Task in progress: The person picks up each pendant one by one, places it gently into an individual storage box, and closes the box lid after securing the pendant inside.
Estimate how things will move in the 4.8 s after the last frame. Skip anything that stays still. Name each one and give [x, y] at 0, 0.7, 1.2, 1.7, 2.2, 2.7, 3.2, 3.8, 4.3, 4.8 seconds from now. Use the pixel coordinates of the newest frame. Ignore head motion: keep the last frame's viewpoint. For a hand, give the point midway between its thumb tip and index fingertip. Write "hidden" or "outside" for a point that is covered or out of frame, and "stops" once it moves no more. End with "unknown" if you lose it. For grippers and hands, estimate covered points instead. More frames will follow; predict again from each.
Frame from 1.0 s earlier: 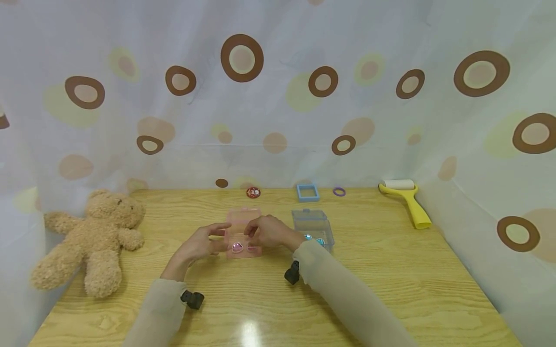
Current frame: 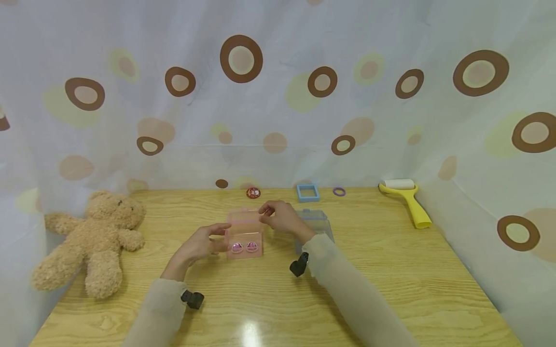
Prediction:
right hand: [267, 214] [266, 215] [267, 207] [267, 204] [268, 201] [267, 208] [264, 221] [264, 232] [264, 232] [273, 224]

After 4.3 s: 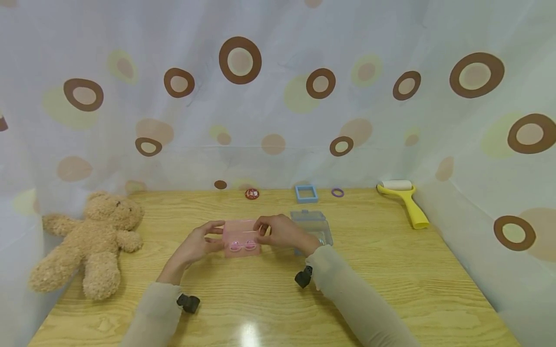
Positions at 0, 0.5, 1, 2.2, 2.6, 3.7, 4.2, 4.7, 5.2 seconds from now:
left hand: [234, 230] [233, 226] [243, 218] [296, 229] [302, 232] [305, 234] stops
right hand: [263, 233] [271, 224] [292, 212] [326, 207] [327, 210] [328, 205] [333, 200] [338, 206] [334, 222]

